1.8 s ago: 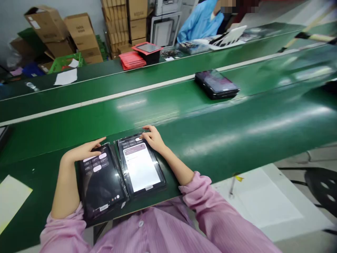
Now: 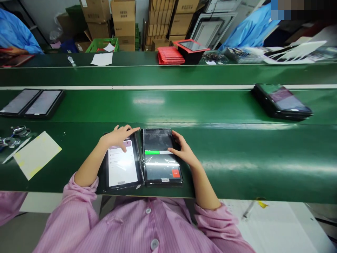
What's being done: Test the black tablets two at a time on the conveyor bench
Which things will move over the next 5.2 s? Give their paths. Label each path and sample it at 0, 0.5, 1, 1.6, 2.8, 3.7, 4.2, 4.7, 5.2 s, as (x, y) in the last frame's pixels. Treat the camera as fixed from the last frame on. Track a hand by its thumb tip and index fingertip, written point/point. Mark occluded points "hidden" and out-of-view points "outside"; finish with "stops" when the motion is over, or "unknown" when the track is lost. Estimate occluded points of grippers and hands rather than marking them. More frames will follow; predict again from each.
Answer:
black tablet: (123, 162) (122, 160) (122, 161) (122, 162) (122, 163) (126, 156) (126, 158) (127, 160) (127, 162)
black tablet: (162, 157) (161, 156) (161, 156) (161, 157) (160, 158) (165, 166) (169, 154) (169, 163) (168, 163)
left hand: (127, 150)/(138, 128) (130, 154)/(138, 129) (127, 148)/(136, 140) (127, 148)/(136, 139) (127, 147)/(127, 134) (128, 149)/(133, 135) unknown
right hand: (167, 148)/(171, 131) (172, 144)/(174, 134) (173, 146)/(174, 142) (173, 146)/(173, 140) (142, 146)/(141, 138) (146, 154)/(144, 138) (144, 135)/(145, 135) (145, 152)/(145, 134) (148, 150)/(144, 129)

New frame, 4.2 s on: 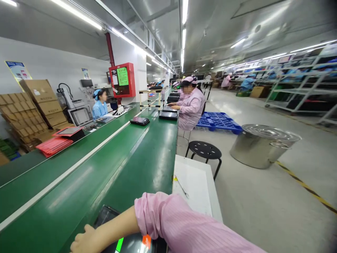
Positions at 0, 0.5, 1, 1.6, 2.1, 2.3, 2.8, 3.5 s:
black tablet: (124, 235) (126, 252) outside outside outside outside outside outside
right hand: outside outside outside outside (114, 209)/(110, 206) (111, 210)/(109, 209) (113, 210)/(110, 208) (125, 214)/(125, 215)

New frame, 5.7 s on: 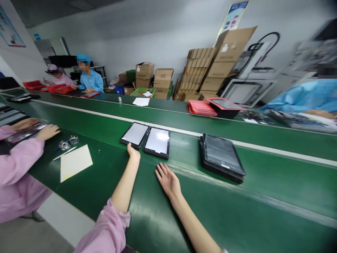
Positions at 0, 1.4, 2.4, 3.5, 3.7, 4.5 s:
black tablet: (135, 134) (145, 174) hidden (141, 172) stops
black tablet: (157, 141) (157, 141) (202, 191) (201, 190) (200, 189) (196, 189)
left hand: (130, 141)/(135, 138) (131, 204)/(136, 212) unknown
right hand: (167, 169)/(166, 166) (229, 251)/(214, 248) (196, 192)/(188, 185) (194, 192)/(188, 184) (192, 192)/(187, 183) (219, 173)/(207, 164)

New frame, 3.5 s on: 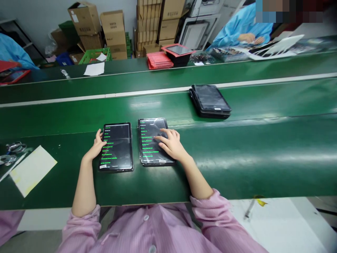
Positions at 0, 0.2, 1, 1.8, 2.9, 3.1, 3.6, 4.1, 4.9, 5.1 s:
left hand: (106, 141)/(100, 129) (106, 141)/(100, 129) (106, 123)/(105, 119) (127, 133)/(125, 134) (133, 120)/(133, 125) (134, 119)/(130, 127) (138, 122)/(139, 118) (130, 122)/(130, 114) (117, 132)/(122, 127) (115, 131)/(121, 125)
right hand: (158, 142)/(154, 138) (157, 143)/(153, 138) (174, 119)/(166, 115) (168, 116)/(159, 118) (164, 115)/(163, 119) (164, 115)/(165, 121) (164, 113)/(163, 119) (159, 115)/(162, 115) (170, 124)/(169, 123) (170, 127)/(168, 126)

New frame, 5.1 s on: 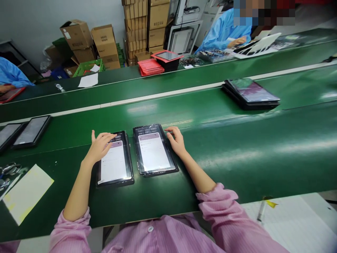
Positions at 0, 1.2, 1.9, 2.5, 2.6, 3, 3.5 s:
left hand: (112, 142)/(117, 135) (115, 152)/(119, 153) (124, 143)/(127, 136) (124, 143)/(127, 139) (124, 143)/(126, 139) (124, 144)/(127, 137) (98, 126)/(112, 134)
right hand: (167, 133)/(165, 132) (162, 140)/(157, 144) (164, 136)/(163, 133) (164, 136)/(163, 133) (164, 136)/(162, 132) (162, 134)/(162, 128) (153, 123)/(151, 128)

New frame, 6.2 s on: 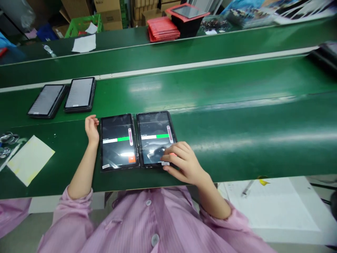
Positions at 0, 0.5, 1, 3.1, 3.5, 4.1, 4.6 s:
black tablet: (118, 142) (118, 142) (120, 142) (161, 147) (170, 142) (168, 88) (168, 88)
black tablet: (157, 138) (157, 138) (159, 139) (157, 137) (169, 133) (168, 77) (168, 77)
black tablet: (47, 100) (47, 100) (47, 100) (47, 100) (47, 100) (69, 90) (81, 86)
black tablet: (80, 94) (80, 94) (80, 94) (80, 94) (80, 94) (80, 94) (120, 81)
left hand: (92, 116)/(95, 117) (102, 162)/(93, 149) (112, 137)/(112, 129) (137, 125)/(139, 123) (145, 118)/(152, 116) (90, 104)/(89, 99) (91, 106)/(95, 105)
right hand: (163, 163)/(161, 160) (155, 165)/(152, 158) (148, 169)/(146, 160) (199, 151)/(197, 145) (177, 165)/(170, 165) (157, 107)/(162, 104) (135, 97)/(133, 99)

